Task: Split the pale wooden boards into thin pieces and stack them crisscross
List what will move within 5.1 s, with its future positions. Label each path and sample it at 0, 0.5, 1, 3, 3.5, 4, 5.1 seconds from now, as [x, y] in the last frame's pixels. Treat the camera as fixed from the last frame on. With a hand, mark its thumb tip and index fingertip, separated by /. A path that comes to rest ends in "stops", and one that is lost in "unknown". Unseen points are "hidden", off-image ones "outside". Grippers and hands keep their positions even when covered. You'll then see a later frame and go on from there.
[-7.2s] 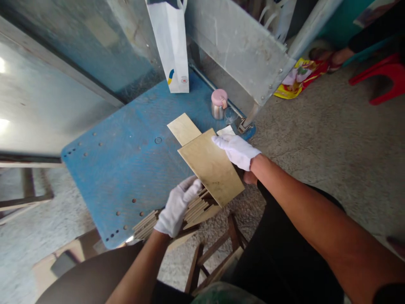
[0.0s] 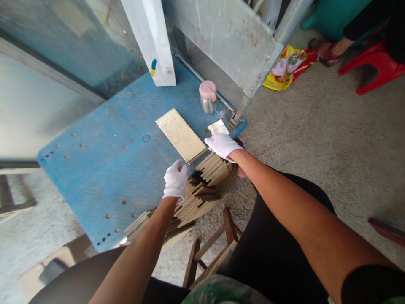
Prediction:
pale wooden board: [181, 136] [176, 135] [174, 136] [191, 164] [201, 167] [207, 171] [222, 170]
left hand: [186, 167]/[184, 162] [188, 162]/[189, 154] [187, 162]/[187, 153] [205, 196]/[209, 190] [186, 159]/[191, 154] [199, 170]/[197, 174] [225, 177]/[222, 179]

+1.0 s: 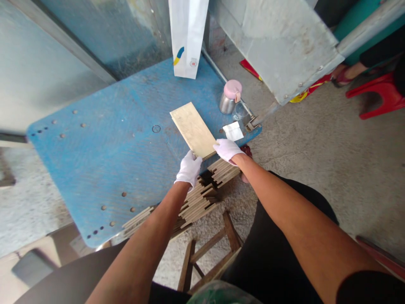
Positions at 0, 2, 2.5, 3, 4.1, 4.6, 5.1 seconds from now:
pale wooden board: [194, 131] [223, 164] [238, 169] [237, 173] [241, 173] hidden hidden
left hand: [201, 160]/[201, 150] [227, 199]/[226, 193] [222, 159]/[219, 153] [221, 171]/[215, 174] [239, 181]/[234, 182] [202, 162]/[201, 157] [202, 159]/[202, 151]

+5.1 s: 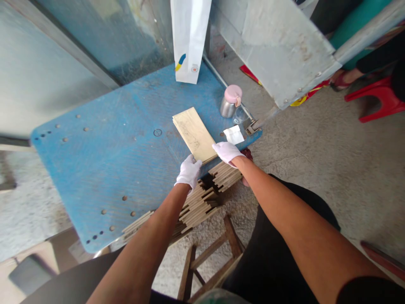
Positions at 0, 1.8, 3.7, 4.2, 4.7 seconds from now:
pale wooden board: [195, 135] [188, 224] [248, 283] [250, 283] [232, 202]
left hand: [203, 162]/[203, 155] [201, 263]/[207, 233] [211, 303]/[214, 280] [214, 271]/[210, 253] unknown
right hand: [212, 145]/[215, 151] [222, 227]/[212, 217] unknown

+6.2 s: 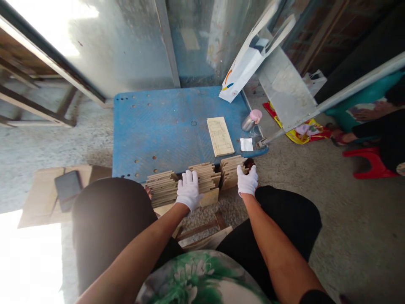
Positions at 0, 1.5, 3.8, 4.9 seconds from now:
pale wooden board: [220, 136] [218, 134] [236, 188] [230, 180]
left hand: [201, 195]/[195, 172] [196, 189]/[199, 174] [229, 200]/[231, 188] [220, 201]/[220, 197]
right hand: [239, 166]/[255, 166] [211, 151]/[231, 137] [230, 190]/[253, 165] [229, 182]/[248, 169]

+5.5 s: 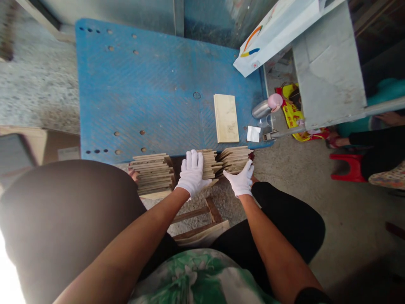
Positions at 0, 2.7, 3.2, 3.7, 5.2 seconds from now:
pale wooden board: [226, 118] [230, 151] [218, 176] [241, 175] [229, 172]
left hand: [210, 181]/[200, 154] [212, 149]/[210, 153] [224, 170]/[221, 178] [230, 195]/[229, 188] [213, 181]/[212, 185]
right hand: [225, 170]/[251, 161] [236, 175]/[228, 173] unknown

